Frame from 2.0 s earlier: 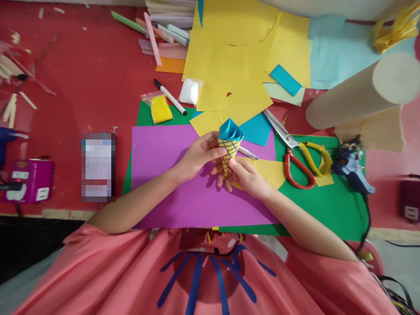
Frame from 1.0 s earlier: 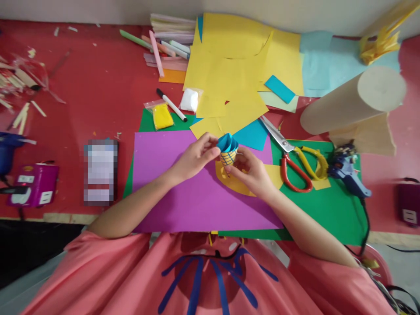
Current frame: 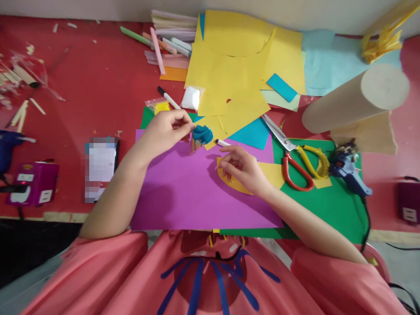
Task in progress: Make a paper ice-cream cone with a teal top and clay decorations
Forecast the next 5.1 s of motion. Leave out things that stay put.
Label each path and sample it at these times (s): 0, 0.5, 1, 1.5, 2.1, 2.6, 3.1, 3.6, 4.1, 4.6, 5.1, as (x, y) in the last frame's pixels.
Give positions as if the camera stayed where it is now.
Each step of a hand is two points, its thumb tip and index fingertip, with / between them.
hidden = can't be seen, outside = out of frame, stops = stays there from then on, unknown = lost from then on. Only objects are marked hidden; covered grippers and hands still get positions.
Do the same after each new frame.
paper ice-cream cone with teal top: (200, 136) (179, 142) stops
white marker with black tip: (224, 144) (235, 149) (242, 147) (255, 130) stops
small bag of yellow clay: (161, 108) (161, 108) (163, 110) (185, 124) (223, 149) (230, 156) stops
left hand: (195, 126)/(192, 130) (181, 114)/(188, 127) (180, 117)/(161, 97) unknown
right hand: (222, 162)/(222, 155) (235, 152)/(235, 151) (253, 137)/(250, 139) (260, 132)/(257, 129) (234, 155)/(237, 163) (236, 155)/(238, 166) (237, 154)/(237, 167) (237, 155)/(236, 167) (238, 156)/(237, 168) (237, 155)/(236, 169) (234, 162)/(235, 170)

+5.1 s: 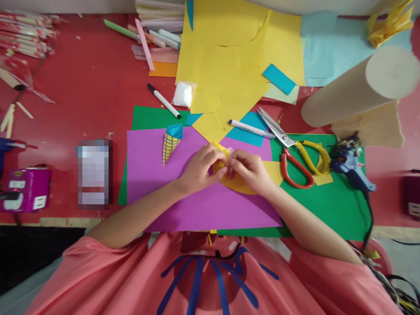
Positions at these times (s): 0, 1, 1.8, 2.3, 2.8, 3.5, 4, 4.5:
small bag of yellow clay: (222, 156) (223, 165) (225, 154) (223, 158) (224, 158) (217, 160) (218, 164) (219, 164)
left hand: (228, 168)/(224, 164) (224, 160)/(218, 169) (226, 168)/(223, 170) (224, 164)/(219, 175) (224, 175)/(217, 167) (229, 170)/(224, 152) (231, 175)/(225, 156) (232, 172)/(225, 158)
right hand: (229, 161)/(230, 169) (226, 163)/(230, 172) (227, 169)/(230, 175) (227, 166)/(229, 178) (231, 163)/(231, 174) (233, 160)/(234, 161) (227, 172)/(222, 159) (226, 168)/(224, 165)

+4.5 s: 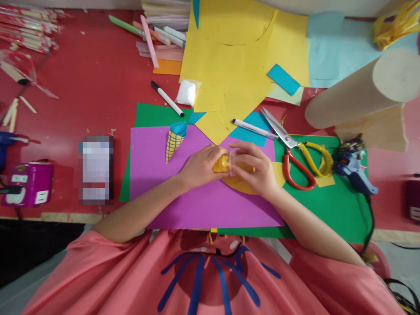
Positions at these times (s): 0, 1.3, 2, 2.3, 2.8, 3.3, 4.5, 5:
small bag of yellow clay: (222, 164) (225, 165) (227, 165) (218, 155) (142, 110) stops
small yellow clay ball: hidden hidden hidden (279, 135) (251, 143) (233, 159) hidden hidden
left hand: (234, 172)/(227, 157) (233, 169)/(229, 155) (234, 172)/(230, 156) (229, 164)/(222, 145) (156, 116)/(138, 93) (240, 167)/(242, 151) (216, 137)/(253, 150) (210, 133)/(243, 142)
right hand: (229, 167)/(227, 165) (227, 166)/(222, 163) (233, 162)/(226, 161) (275, 128)/(264, 141) (257, 137)/(253, 147) (235, 155)/(234, 161) (214, 185)/(220, 143) (207, 209)/(197, 173)

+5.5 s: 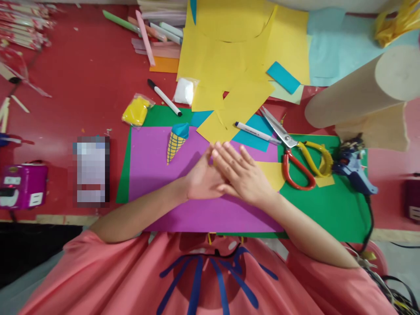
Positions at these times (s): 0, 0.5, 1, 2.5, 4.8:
left hand: (218, 143)/(247, 156) (217, 139)/(245, 151) (235, 156)/(241, 155) (228, 148)/(238, 156) unknown
right hand: (212, 192)/(207, 153) (223, 169)/(223, 136) (232, 166)/(229, 144) (241, 159)/(235, 155) (185, 153)/(194, 112)

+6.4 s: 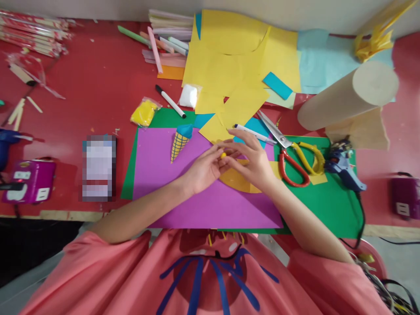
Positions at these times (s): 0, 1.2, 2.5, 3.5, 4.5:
paper ice-cream cone with teal top: (180, 141) (180, 141) (180, 141) (215, 141) (224, 150)
small yellow clay ball: (224, 156) (230, 159) (247, 144) (253, 138) (252, 138)
left hand: (226, 149)/(232, 139) (224, 156)/(235, 159) (181, 123)/(193, 129) (232, 155)/(223, 144) (235, 163)/(228, 159)
right hand: (224, 157)/(222, 145) (230, 163)/(228, 156) (249, 143)/(240, 145) (253, 140)/(252, 136) (254, 137)/(251, 136)

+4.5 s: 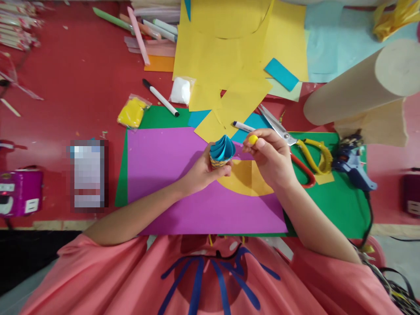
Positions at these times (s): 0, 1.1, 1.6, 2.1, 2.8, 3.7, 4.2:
paper ice-cream cone with teal top: (221, 153) (212, 145) (215, 143) (221, 150) stops
small yellow clay ball: (253, 139) (237, 115) (236, 114) (230, 120) (228, 123) stops
left hand: (233, 167)/(226, 161) (214, 141)/(220, 148) (210, 128)/(228, 141) (219, 145)/(228, 152) stops
right hand: (255, 139)/(251, 137) (239, 109)/(237, 112) (238, 109)/(236, 108) (232, 119)/(227, 116) (231, 121)/(225, 117) (227, 125)/(224, 123) (227, 124)/(225, 124)

